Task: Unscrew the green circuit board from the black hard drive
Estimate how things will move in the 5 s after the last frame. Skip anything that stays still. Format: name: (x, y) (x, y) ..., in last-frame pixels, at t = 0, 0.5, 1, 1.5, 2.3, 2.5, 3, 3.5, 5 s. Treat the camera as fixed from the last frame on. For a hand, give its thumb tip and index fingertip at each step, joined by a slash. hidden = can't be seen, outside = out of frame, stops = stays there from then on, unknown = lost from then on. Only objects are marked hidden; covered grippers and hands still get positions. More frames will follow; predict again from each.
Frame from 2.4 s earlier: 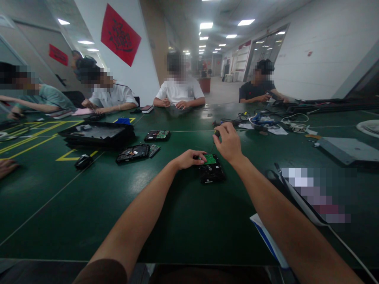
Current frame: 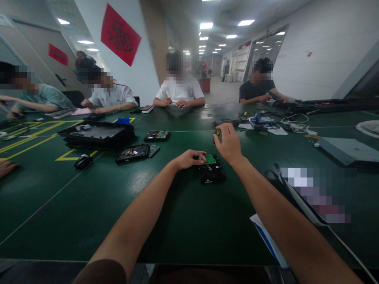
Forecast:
right hand: (217, 135)/(215, 128) (217, 135)/(214, 128) (218, 135)/(214, 128) (217, 133)/(213, 128) (214, 129)/(214, 134) (214, 128)/(214, 134) (214, 130)/(214, 136) (213, 130)/(214, 136) (216, 131)/(211, 133)

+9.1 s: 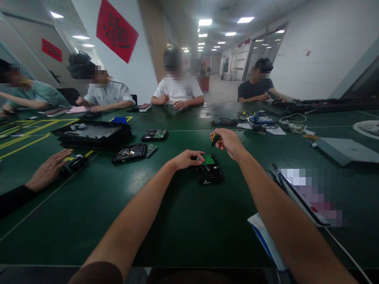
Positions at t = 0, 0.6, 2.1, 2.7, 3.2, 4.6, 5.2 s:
right hand: (216, 130)/(211, 135) (216, 127)/(211, 133) (214, 131)/(214, 135) (213, 131)/(214, 134) (211, 132)/(211, 135) (210, 135)/(213, 128) (213, 132)/(213, 128)

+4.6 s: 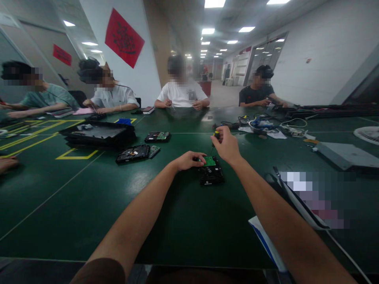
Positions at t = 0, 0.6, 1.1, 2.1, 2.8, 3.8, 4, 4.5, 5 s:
right hand: (212, 136)/(216, 130) (215, 134)/(215, 131) (215, 132)/(215, 135) (219, 131)/(213, 136) (218, 132)/(215, 137) (217, 132)/(213, 138) (218, 131)/(212, 137) (217, 132)/(214, 137) (220, 130)/(213, 135)

